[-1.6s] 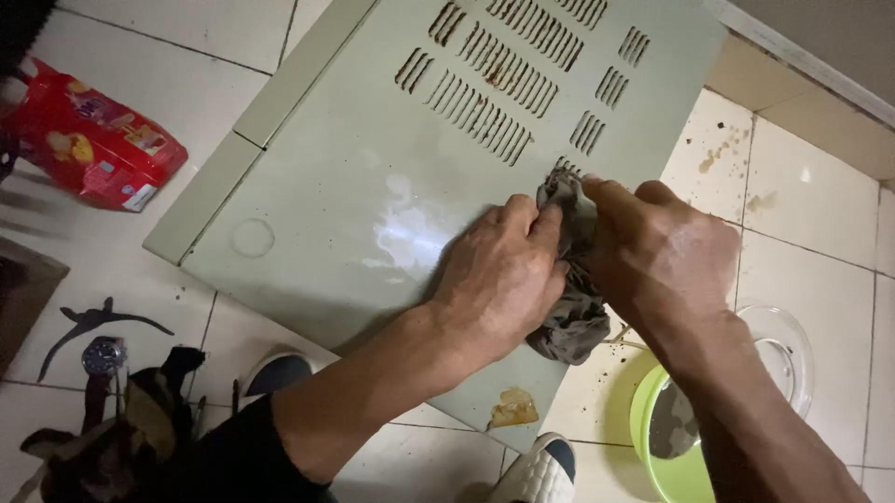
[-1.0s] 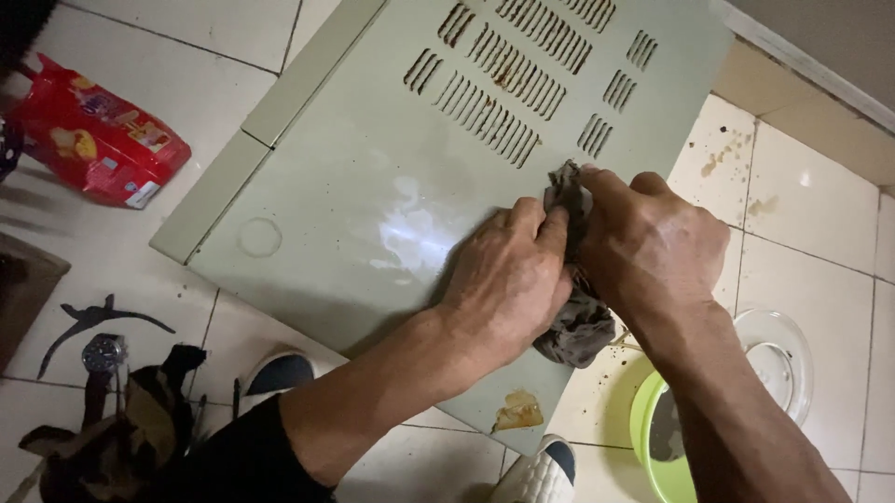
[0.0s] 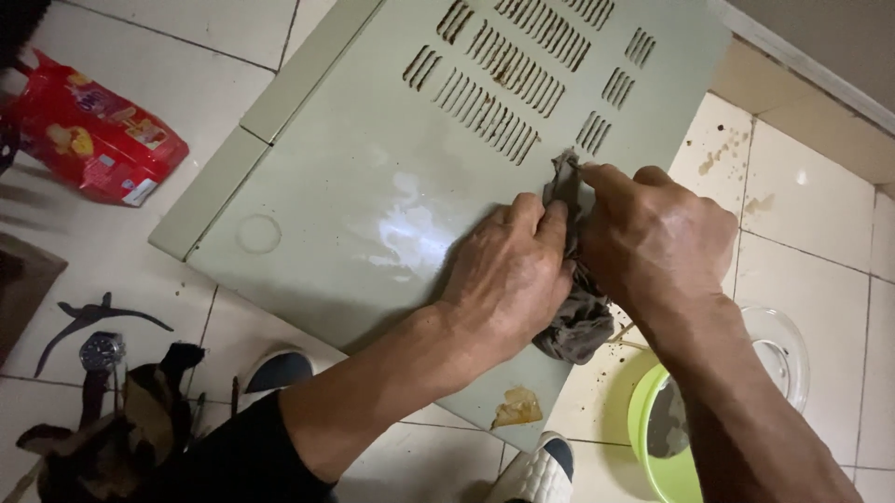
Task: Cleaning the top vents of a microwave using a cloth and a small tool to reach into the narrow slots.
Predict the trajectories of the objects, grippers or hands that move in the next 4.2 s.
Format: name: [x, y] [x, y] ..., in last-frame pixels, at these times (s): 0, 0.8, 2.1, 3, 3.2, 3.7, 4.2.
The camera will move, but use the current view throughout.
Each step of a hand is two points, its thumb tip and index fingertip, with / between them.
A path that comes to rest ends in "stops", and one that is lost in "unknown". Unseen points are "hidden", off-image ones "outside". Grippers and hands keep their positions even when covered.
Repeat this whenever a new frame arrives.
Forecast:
left hand: [560, 261]/[558, 206] [566, 263]/[558, 214] [562, 258]/[554, 229] [564, 264]/[556, 230] [560, 261]/[558, 223] stops
right hand: [605, 177]/[579, 173] [596, 196]/[579, 184] [624, 178]/[587, 175] [607, 210]/[580, 202] [604, 193]/[565, 186] [622, 193]/[588, 185] [631, 175]/[594, 169]

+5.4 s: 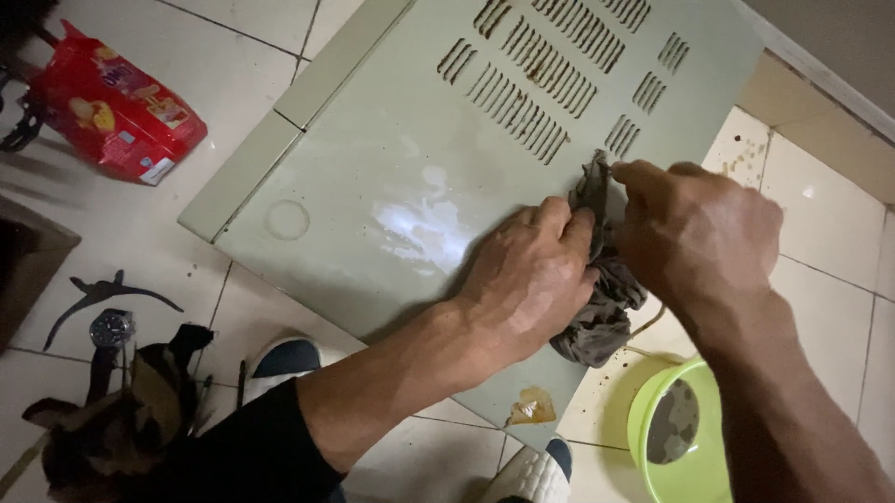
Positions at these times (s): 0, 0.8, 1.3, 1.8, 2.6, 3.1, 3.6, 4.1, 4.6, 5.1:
small screwdriver: [610, 169] [606, 190] [604, 203] hidden hidden hidden [643, 178] [610, 182] [605, 174] [637, 183]
left hand: [584, 265]/[580, 236] [583, 269]/[574, 239] [582, 269]/[576, 251] [577, 269]/[576, 252] [572, 268]/[569, 253] [578, 267]/[572, 254] [579, 271]/[582, 233] [579, 270]/[581, 239] stops
right hand: [644, 184]/[613, 176] [610, 227]/[596, 209] [658, 217]/[610, 226] [627, 197]/[586, 169] [598, 226]/[608, 200] [628, 215]/[601, 180] [641, 212]/[635, 190] [607, 190]/[603, 194] [633, 185]/[606, 179] [639, 214]/[641, 168]

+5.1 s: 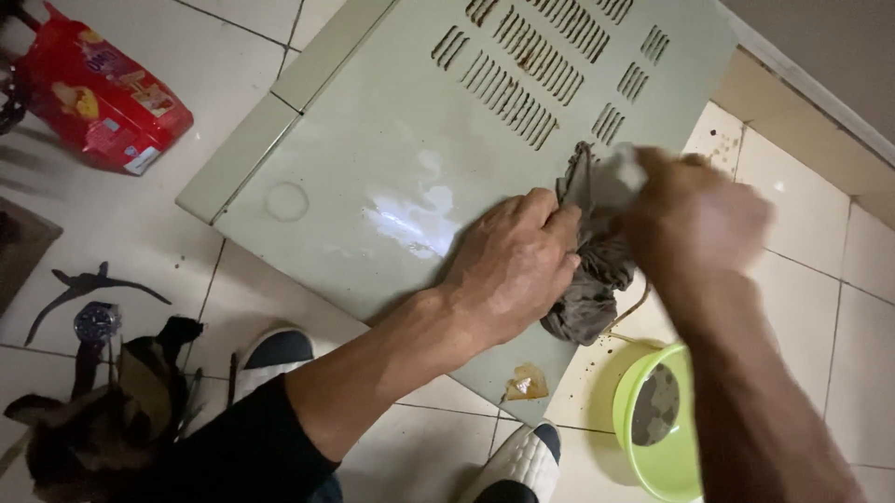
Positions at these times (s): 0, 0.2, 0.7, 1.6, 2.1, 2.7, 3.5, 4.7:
small screwdriver: [621, 168] [633, 171] [659, 195] [598, 154] [650, 216] [647, 233] [592, 174] [608, 200]
left hand: [572, 255]/[572, 222] [566, 252]/[567, 236] [568, 270]/[588, 251] [578, 283]/[564, 255] [574, 287]/[576, 248] [576, 284]/[578, 228] stops
right hand: [623, 198]/[625, 155] [651, 196]/[636, 176] [639, 209]/[628, 211] [577, 160]/[572, 160] [607, 233]/[600, 229] [643, 253]/[632, 227] [619, 180]/[602, 191] [631, 206]/[608, 198]

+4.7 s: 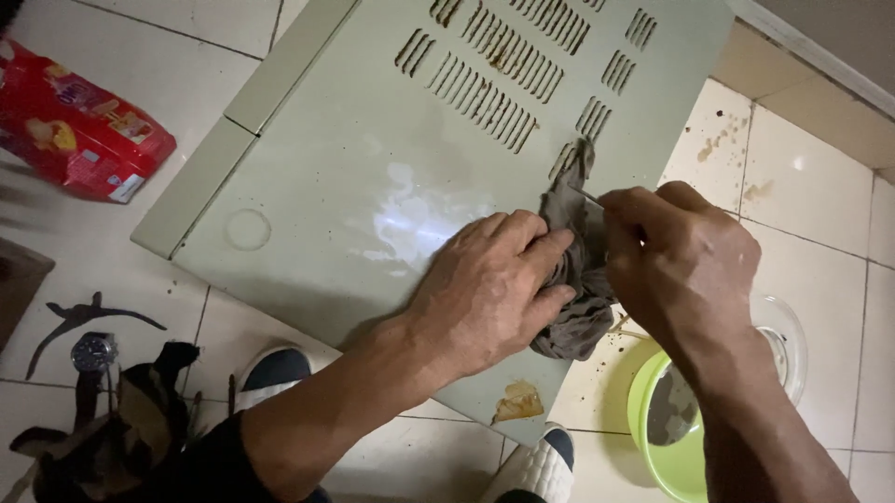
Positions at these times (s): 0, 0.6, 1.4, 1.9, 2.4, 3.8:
grey cleaning cloth: [579, 265] [576, 264] [574, 258] [577, 262] [538, 244] [470, 268]
small screwdriver: [598, 203] [585, 177] [583, 172] [592, 206] [580, 189] [581, 279]
pale green microwave: [436, 186] [436, 186] [436, 186] [436, 186] [436, 186] [461, 201]
left hand: [571, 291]/[569, 232] [569, 290]/[566, 235] [572, 289]/[566, 243] [567, 285]/[564, 254] [473, 188]/[465, 181] [333, 313]/[285, 240]
right hand: [623, 208]/[598, 201] [629, 183]/[613, 222] [609, 183]/[606, 208] [633, 225]/[600, 222] [606, 214]/[583, 193] [536, 294]/[543, 246]

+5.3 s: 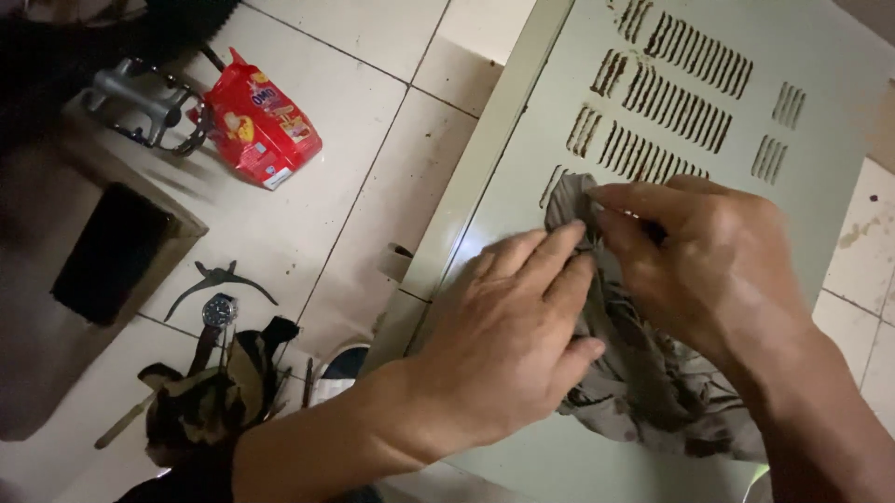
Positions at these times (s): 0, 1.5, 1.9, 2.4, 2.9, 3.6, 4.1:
small screwdriver: [636, 221] [622, 227] [630, 228] [626, 222] [621, 216] stops
left hand: [600, 348]/[590, 257] [611, 375]/[590, 292] [608, 368]/[589, 286] [604, 372]/[591, 289] [604, 377]/[590, 279] [596, 369]/[591, 286] [598, 372]/[585, 280]
right hand: [607, 212]/[597, 191] [644, 204]/[629, 271] [628, 196]/[628, 260] [600, 199]/[580, 213] [631, 188]/[595, 216] [669, 191]/[588, 185] [615, 184]/[587, 179]

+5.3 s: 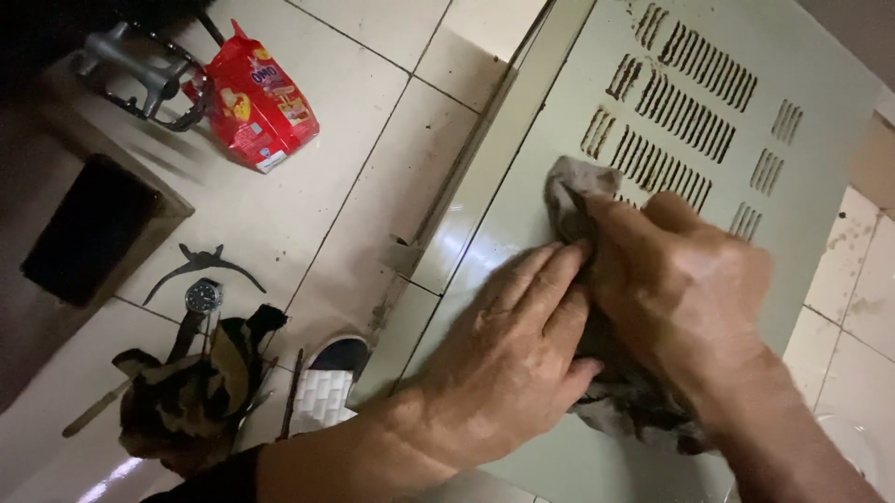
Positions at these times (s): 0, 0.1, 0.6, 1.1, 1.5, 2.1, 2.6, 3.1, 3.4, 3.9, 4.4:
grey cleaning cloth: [615, 342] [628, 344] [634, 342] [631, 343] [628, 343] [628, 348] [628, 352] [633, 345] [623, 334] [614, 342] [604, 350]
small screwdriver: [579, 200] [597, 187] [612, 188] [603, 188] [611, 184] hidden hidden [685, 167] [614, 202] [596, 185] hidden
right hand: [605, 204]/[587, 201] [627, 193]/[603, 182] [639, 191]/[614, 186] [635, 188]/[602, 193] [644, 183]/[611, 179] [626, 167]/[581, 160] [621, 200]/[585, 196] [734, 186]/[683, 160] [649, 226]/[619, 207] [618, 194]/[597, 201] [633, 262]/[600, 259]

